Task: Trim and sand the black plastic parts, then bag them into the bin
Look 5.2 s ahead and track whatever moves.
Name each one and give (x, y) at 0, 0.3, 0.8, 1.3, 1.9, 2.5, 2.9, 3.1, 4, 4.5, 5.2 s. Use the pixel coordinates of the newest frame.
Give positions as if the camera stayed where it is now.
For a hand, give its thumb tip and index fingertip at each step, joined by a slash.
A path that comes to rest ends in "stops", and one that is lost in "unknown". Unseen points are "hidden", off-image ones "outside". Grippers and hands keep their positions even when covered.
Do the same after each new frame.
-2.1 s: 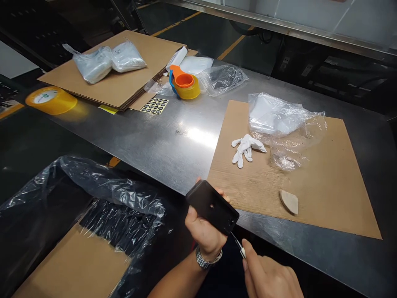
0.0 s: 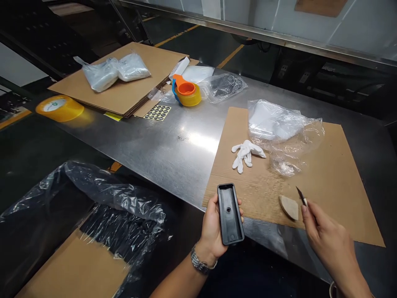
black plastic housing: (230, 214) (239, 221) (251, 236) (250, 237) (251, 258) (250, 257) (248, 245) (251, 245) (251, 231) (266, 193) (269, 196)
small clear plastic bag: hidden hidden hidden hidden hidden hidden hidden hidden hidden (289, 125) (288, 144)
left hand: (222, 194)/(239, 199) (233, 198)/(250, 206) (251, 210)/(259, 224) (249, 210)/(264, 224) (250, 219)/(272, 255) (249, 221)/(268, 255) (246, 215)/(255, 228) (247, 219)/(256, 229) (249, 201)/(259, 206) (262, 187)/(257, 173) (284, 153)/(280, 148)
right hand: (301, 208)/(301, 203) (306, 202)/(307, 198) (239, 261)/(233, 256) (245, 249)/(237, 252) (255, 223)/(253, 218) (260, 221)/(252, 216) (260, 222)/(256, 207) (260, 213)/(253, 211) (275, 180)/(268, 192) (278, 130)/(280, 126) (295, 126)/(291, 130)

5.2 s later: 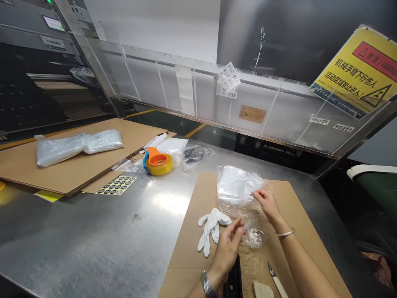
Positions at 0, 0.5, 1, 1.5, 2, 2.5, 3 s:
black plastic housing: (234, 281) (234, 281) (234, 281) (234, 281) outside outside outside
small clear plastic bag: (249, 211) (237, 252) outside outside (193, 288) (211, 279) outside
left hand: (243, 228)/(242, 218) (222, 240)/(236, 235) (202, 271)/(211, 262) outside outside (197, 290)/outside outside
right hand: (251, 194)/(250, 196) (251, 250)/(248, 235) (242, 264)/(248, 273) outside outside outside outside

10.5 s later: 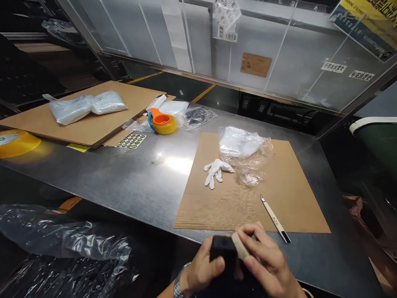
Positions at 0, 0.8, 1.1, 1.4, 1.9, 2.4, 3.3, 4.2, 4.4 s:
black plastic housing: (223, 261) (217, 241) (229, 251) (225, 258) (221, 241) (224, 243) (216, 233) (224, 247) (224, 247)
beige wedge-shaped sanding pad: (240, 246) (226, 261) (234, 227) (225, 236) (216, 266) (223, 263) (236, 246) (249, 209) (249, 209)
left hand: (229, 263)/(243, 261) (216, 209)/(235, 214) (220, 215)/(233, 208) (223, 219)/(236, 214) (212, 206)/(222, 206) (220, 214)/(219, 210) (208, 210)/(209, 208) (218, 244)/(227, 239) (219, 245)/(227, 241)
right hand: (245, 265)/(233, 235) (233, 276)/(228, 247) (241, 247)/(234, 229) (235, 252)/(219, 237) (226, 277)/(214, 258) (235, 269)/(223, 254) (240, 252)/(236, 244) (221, 241)/(225, 233) (222, 240)/(226, 234)

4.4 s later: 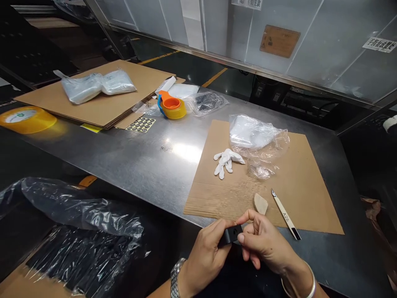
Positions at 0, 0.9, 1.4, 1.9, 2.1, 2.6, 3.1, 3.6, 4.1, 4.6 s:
trimming knife with cream handle: (286, 215) (286, 215) (286, 215) (288, 217) (277, 244) (257, 263) stops
black plastic housing: (231, 237) (228, 257) (223, 246) (216, 219) (215, 217) (211, 218) stops
left hand: (231, 238)/(240, 235) (233, 228)/(242, 231) (222, 210)/(238, 217) (207, 191)/(223, 189) (204, 190)/(219, 188) (197, 193)/(210, 184) (195, 195)/(210, 185) (195, 196)/(209, 186) (194, 196)/(207, 187) (200, 194)/(211, 188)
right hand: (236, 235)/(238, 228) (245, 229)/(240, 224) (256, 209)/(257, 217) (283, 205)/(280, 209) (265, 235)/(257, 229) (240, 260)/(237, 241) (241, 257)/(237, 243) (240, 259)/(235, 247) stops

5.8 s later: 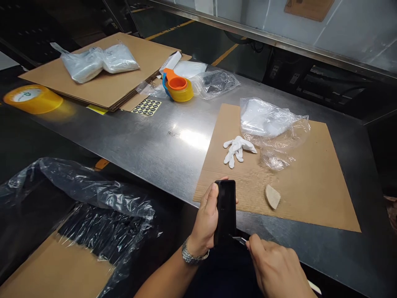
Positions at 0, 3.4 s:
trimming knife with cream handle: (270, 258) (242, 263)
right hand: (252, 244)/(255, 256) (230, 248)/(226, 267)

